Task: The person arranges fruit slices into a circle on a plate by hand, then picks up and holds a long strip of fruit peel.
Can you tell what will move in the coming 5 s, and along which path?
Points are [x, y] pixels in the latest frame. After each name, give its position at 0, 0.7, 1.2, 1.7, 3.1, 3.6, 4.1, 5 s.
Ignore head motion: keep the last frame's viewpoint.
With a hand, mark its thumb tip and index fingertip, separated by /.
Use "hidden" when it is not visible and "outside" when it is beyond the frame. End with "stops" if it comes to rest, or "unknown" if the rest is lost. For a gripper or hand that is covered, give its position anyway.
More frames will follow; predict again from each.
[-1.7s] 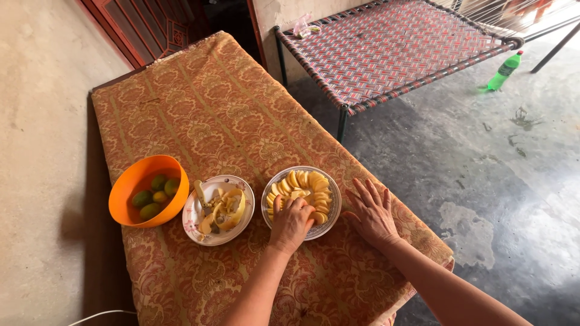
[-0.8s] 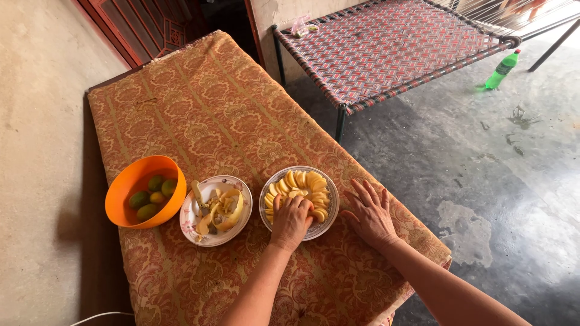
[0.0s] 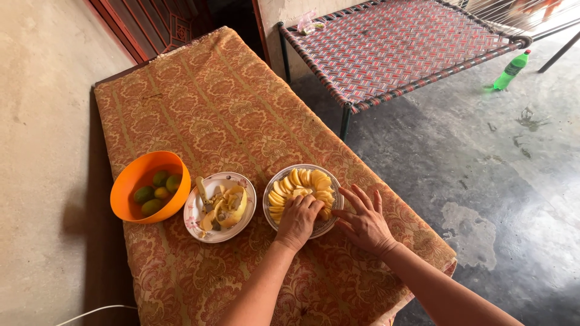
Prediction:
right hand: [336, 223]/[333, 213] [336, 224]/[330, 213] [337, 223]/[328, 213] [336, 217]/[334, 207] [326, 221]/[332, 214] [328, 219]/[334, 213] [326, 216]/[332, 209] [336, 210]/[340, 204]

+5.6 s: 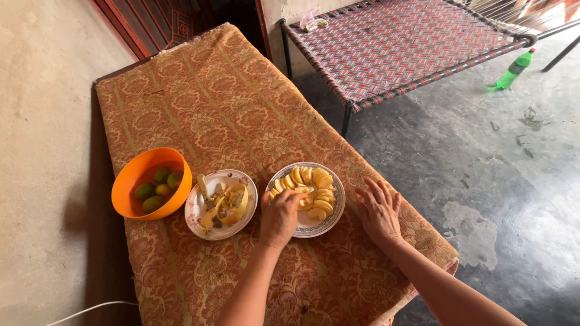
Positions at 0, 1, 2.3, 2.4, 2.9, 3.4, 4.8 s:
yellow fruit slice: hidden hidden hidden hidden hidden [296, 193] [311, 217]
left hand: [296, 202]/[303, 196] [308, 216]/[311, 202] [306, 210]/[305, 205] [294, 198]/[292, 196] [295, 196]/[290, 190] [298, 199]/[289, 192] [312, 218]/[310, 211]

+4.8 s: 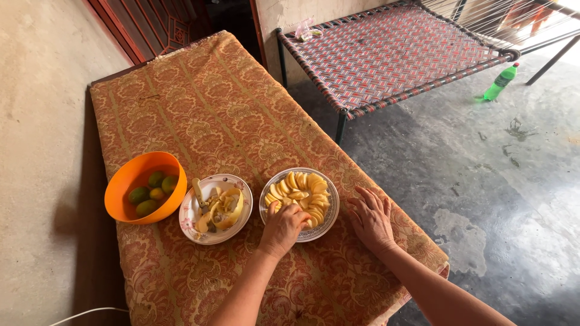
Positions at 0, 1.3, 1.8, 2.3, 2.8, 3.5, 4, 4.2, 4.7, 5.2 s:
left hand: [308, 223]/[307, 217] [291, 215]/[289, 205] [290, 210]/[290, 202] [297, 215]/[293, 221] [302, 220]/[301, 227] [295, 224]/[291, 218] [296, 216]/[292, 212] [280, 204]/[277, 200] [292, 206]/[293, 200] [294, 203]/[295, 203]

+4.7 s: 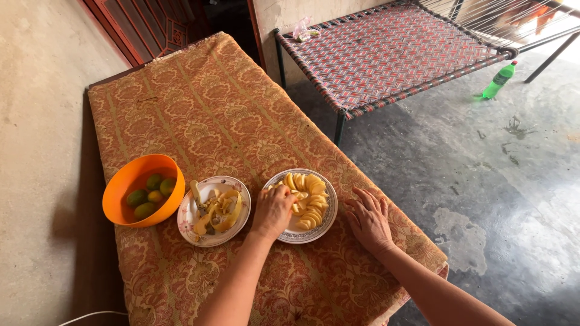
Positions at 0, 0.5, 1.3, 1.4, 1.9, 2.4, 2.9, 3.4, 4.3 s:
yellow fruit slice: hidden hidden hidden hidden hidden hidden hidden [284, 195] [287, 226]
left hand: [290, 206]/[292, 200] [292, 204]/[294, 204] [294, 224]/[297, 221] [295, 224]/[297, 221] [281, 212]/[283, 209] [278, 204]/[279, 200] [292, 210]/[285, 197] [282, 198]/[283, 189] [281, 224]/[283, 227]

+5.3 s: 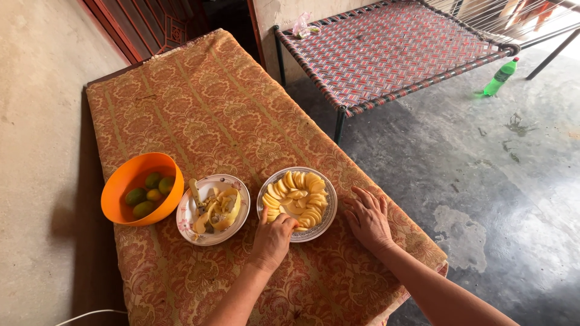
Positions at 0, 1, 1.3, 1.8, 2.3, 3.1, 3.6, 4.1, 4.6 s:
left hand: [292, 225]/[295, 224] [288, 202]/[283, 200] [288, 202]/[283, 198] [283, 200]/[280, 203] [289, 228]/[286, 225] [285, 223]/[284, 228] [289, 227]/[286, 222] [274, 205]/[274, 206] [281, 215]/[277, 213]

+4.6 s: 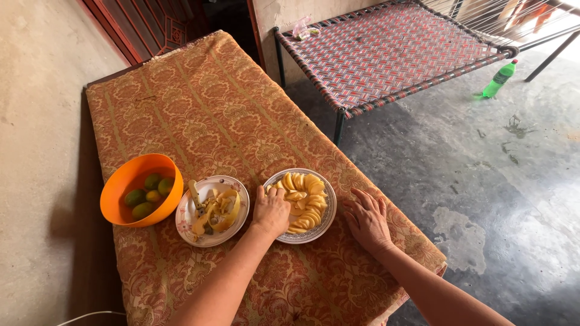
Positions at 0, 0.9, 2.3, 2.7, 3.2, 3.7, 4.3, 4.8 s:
yellow fruit slice: hidden [291, 203] [293, 200] [280, 223] [282, 221] [284, 225] hidden hidden
left hand: [281, 216]/[276, 214] [278, 214]/[275, 214] [283, 199]/[290, 192] [278, 217]/[280, 213] [275, 218]/[277, 217] [281, 227]/[284, 224] [287, 226]/[289, 225] [283, 218]/[282, 215]
right hand: [347, 214]/[346, 202] [347, 214]/[346, 203] [348, 215]/[347, 203] [312, 224]/[314, 208] [292, 235]/[292, 217] [294, 228]/[294, 212] stops

